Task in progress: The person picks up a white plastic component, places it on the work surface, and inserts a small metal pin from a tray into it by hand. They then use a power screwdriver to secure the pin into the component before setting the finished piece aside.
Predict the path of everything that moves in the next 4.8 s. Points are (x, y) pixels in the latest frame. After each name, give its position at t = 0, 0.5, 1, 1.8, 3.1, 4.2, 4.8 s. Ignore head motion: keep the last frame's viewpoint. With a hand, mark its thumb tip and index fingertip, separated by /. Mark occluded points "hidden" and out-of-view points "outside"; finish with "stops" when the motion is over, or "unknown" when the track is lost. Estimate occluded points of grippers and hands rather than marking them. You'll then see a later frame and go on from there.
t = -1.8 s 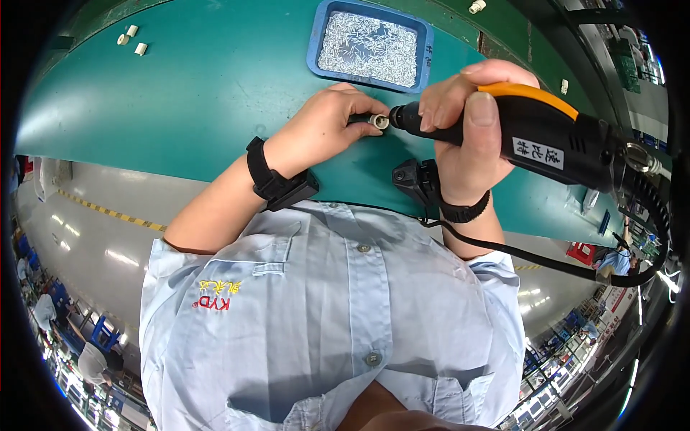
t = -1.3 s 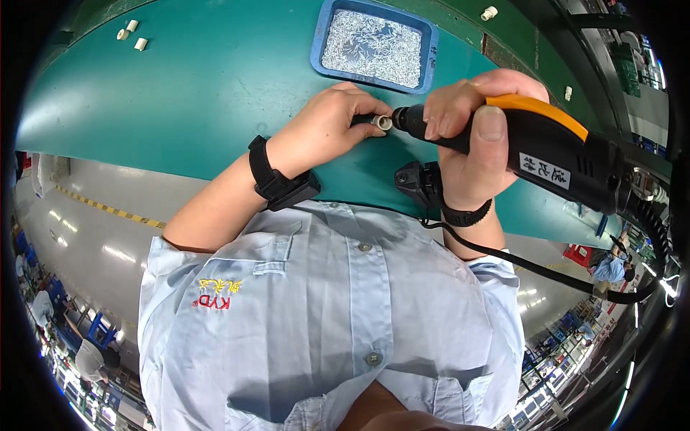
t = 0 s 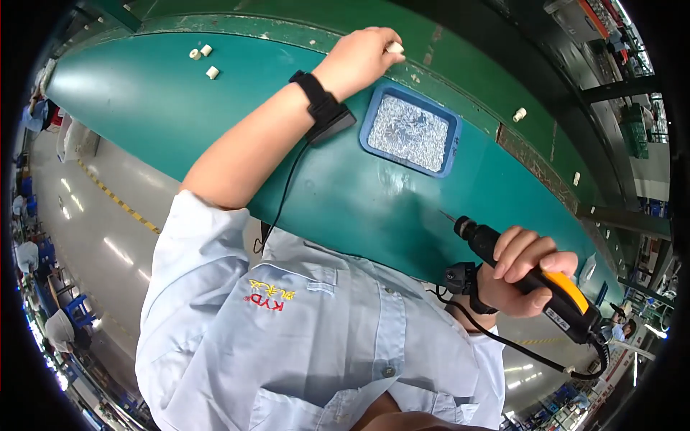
black and orange power screwdriver: (534, 278) (535, 249) (540, 248) (533, 271) (521, 273) (495, 208) (524, 254)
white plastic component: (395, 48) (382, 14) (382, 14) hidden hidden hidden hidden
white plastic component: hidden outside (403, 139) (400, 191) hidden (409, 192) (418, 204)
left hand: (398, 60)/(393, 49) outside (403, 146)/(407, 133) (412, 146)/(417, 138) (409, 218)/(416, 204) (409, 202)/(412, 190) (408, 141)/(410, 132)
right hand: (546, 301)/(546, 260) (540, 255)/(536, 225) (539, 253)/(535, 221) (540, 276)/(539, 239) (521, 300)/(527, 244) (473, 188)/(472, 168) (541, 272)/(538, 225)

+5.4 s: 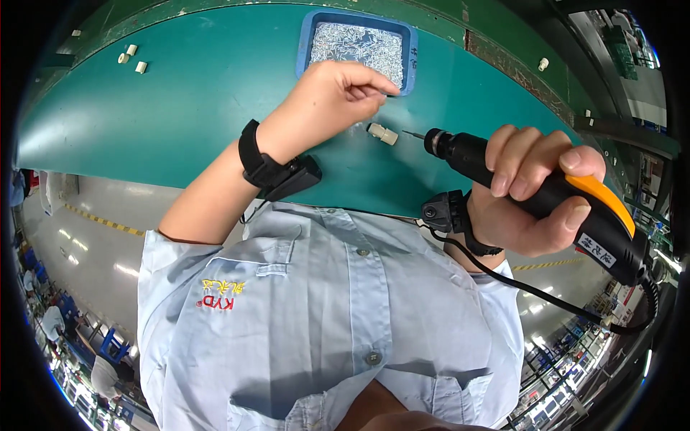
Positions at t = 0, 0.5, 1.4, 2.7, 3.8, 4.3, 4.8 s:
black and orange power screwdriver: (541, 194) (532, 208) (541, 198) (497, 129) (535, 156) (530, 161) (537, 187)
white plastic component: (382, 134) (382, 134) (387, 133) (382, 127) outside outside hidden
white plastic component: hidden hidden hidden hidden outside (349, 97) (358, 123)
small metal pin: (388, 97) (396, 147) (415, 145) hidden hidden hidden hidden
left hand: (380, 98)/(389, 94) (386, 149)/(390, 143) (387, 147)/(394, 124) (384, 140)/(387, 124) outside (347, 104)/(350, 87) (356, 106)/(356, 86)
right hand: (582, 239)/(574, 157) (570, 263)/(569, 178) (562, 207)/(549, 148) (442, 105)/(450, 83) (544, 157)/(534, 129) (539, 162)/(526, 125) (548, 194)/(537, 147)

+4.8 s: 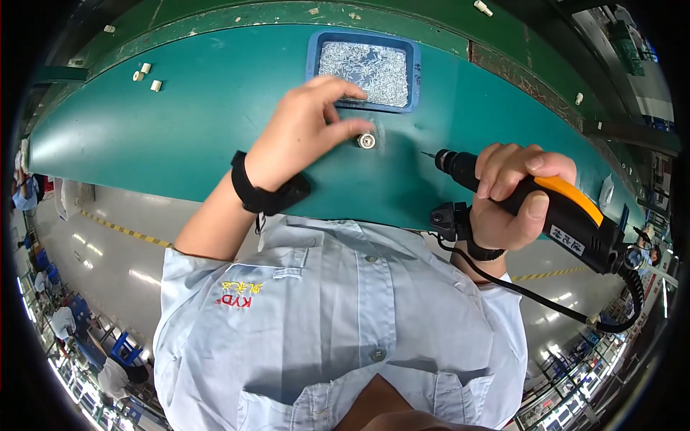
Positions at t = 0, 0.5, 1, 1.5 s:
small metal pin: hidden hidden (373, 64) (378, 115)
left hand: (362, 123)/(361, 104) (376, 82)/(374, 76) (368, 71)/(369, 65) (368, 119)/(374, 111)
right hand: (544, 208)/(534, 160) (548, 208)/(540, 162) (548, 211)/(541, 151) (572, 248)/(561, 171)

